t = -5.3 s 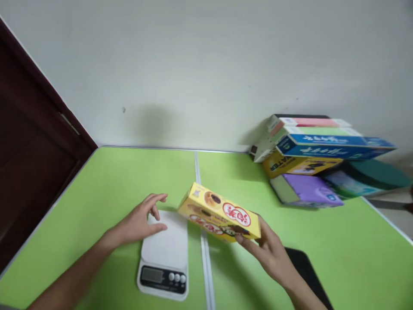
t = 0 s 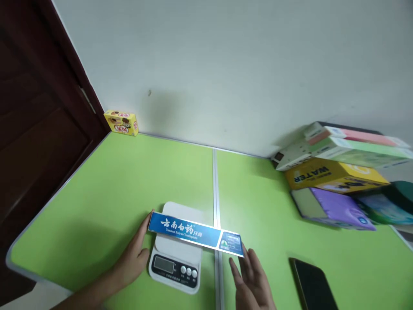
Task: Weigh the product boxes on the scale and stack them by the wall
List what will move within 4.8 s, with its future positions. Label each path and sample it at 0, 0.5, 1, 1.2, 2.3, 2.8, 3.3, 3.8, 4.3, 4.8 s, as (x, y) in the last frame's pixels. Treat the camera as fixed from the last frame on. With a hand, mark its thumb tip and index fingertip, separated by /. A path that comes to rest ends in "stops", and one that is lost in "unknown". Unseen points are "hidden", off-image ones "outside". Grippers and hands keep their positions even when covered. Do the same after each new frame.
blue toothpaste box: (196, 233) (193, 232) (170, 169) (164, 153) (131, 139) (128, 135) stops
light green and white toothpaste box: (361, 152) (361, 152) (361, 152) (361, 152) (361, 152) (361, 152) (361, 152) (359, 154) (196, 222) (186, 231)
left hand: (145, 250)/(147, 213) (152, 239)/(158, 210) (133, 161)/(139, 145) (120, 126)/(128, 118) (124, 147)/(115, 137) (183, 219)/(187, 229) (318, 181)/(319, 163) unknown

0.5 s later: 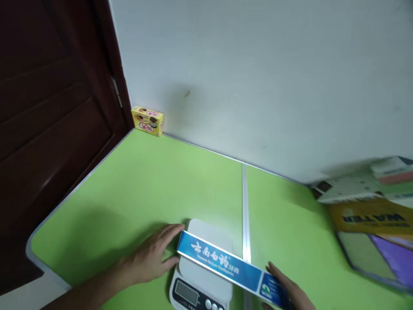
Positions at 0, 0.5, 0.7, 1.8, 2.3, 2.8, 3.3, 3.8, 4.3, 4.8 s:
blue toothpaste box: (229, 267) (198, 180) (190, 160) (153, 137) (149, 132) stops
light green and white toothpaste box: outside outside outside outside outside outside outside (224, 248) (211, 256) (199, 215)
left hand: (174, 259)/(181, 226) (159, 165)/(167, 148) (147, 123)/(156, 115) (146, 145)/(137, 133) (218, 248)/(221, 260) (404, 236)/(404, 212) unknown

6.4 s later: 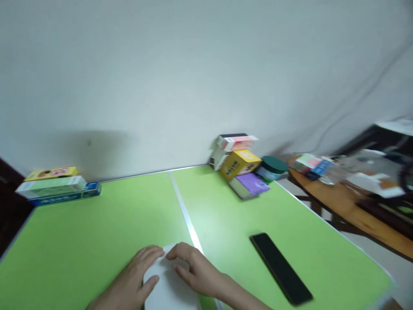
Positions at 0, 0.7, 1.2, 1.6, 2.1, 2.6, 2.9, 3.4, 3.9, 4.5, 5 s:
pink and white toothpaste box: (237, 142) (239, 143) (242, 159) (172, 276) (178, 283) (154, 265) (90, 231) (67, 204) (61, 206) stops
left hand: (154, 277)/(163, 253) (234, 158)/(225, 146) (239, 184)/(224, 160) outside/(123, 276) outside/(112, 305) (110, 292)/(111, 268) (51, 249)/(52, 235) (37, 208)/(32, 208) (45, 216)/(35, 211) (185, 288)/(192, 294) (242, 147)/(233, 144)
right hand: (175, 268)/(165, 260) (259, 149)/(261, 141) (270, 170)/(265, 151) outside/(213, 274) (221, 289)/(215, 255) unknown

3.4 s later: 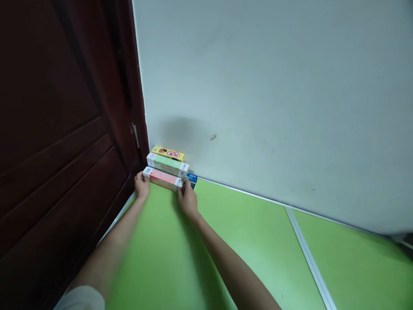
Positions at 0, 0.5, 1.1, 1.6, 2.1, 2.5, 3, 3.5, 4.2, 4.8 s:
black and green toothpaste box: outside outside outside outside outside outside outside outside (164, 170) (162, 170)
left hand: (147, 171)/(144, 169) (153, 182)/(149, 175) outside outside outside outside outside outside (145, 171)/(147, 161) (153, 185)/(152, 169)
right hand: (179, 189)/(180, 179) (181, 199)/(182, 183) outside outside outside outside outside outside (178, 183)/(181, 174) (188, 192)/(184, 185)

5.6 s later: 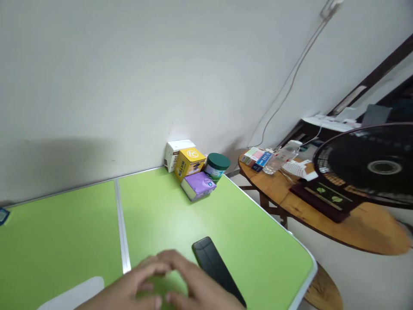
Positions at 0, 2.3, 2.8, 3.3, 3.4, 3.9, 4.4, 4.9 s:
purple tissue pack: (199, 185) (44, 285) (22, 208) (21, 205) stops
yellow WATER carton: (190, 163) (190, 163) (190, 163) (190, 163) (190, 163) (190, 163) (190, 163) (192, 175)
right hand: (167, 297)/(157, 265) outside/(87, 271) (21, 227)/(51, 201) (35, 217)/(41, 206) (32, 227)/(40, 217) outside (202, 185)/(202, 171) (199, 191)/(200, 178)

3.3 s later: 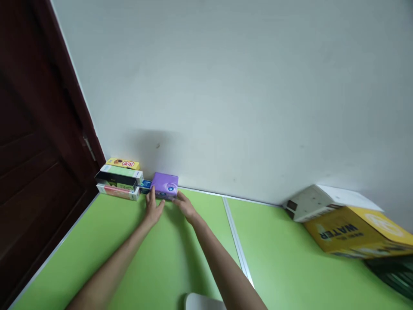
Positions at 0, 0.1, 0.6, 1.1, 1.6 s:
yellow WATER carton: (355, 232) (355, 232) (355, 232) (355, 232) (363, 255)
left hand: (163, 201)/(156, 187) (166, 209)/(162, 195) outside outside/(361, 261) outside/(366, 254)
right hand: (172, 201)/(171, 192) (177, 212)/(175, 203) outside outside outside

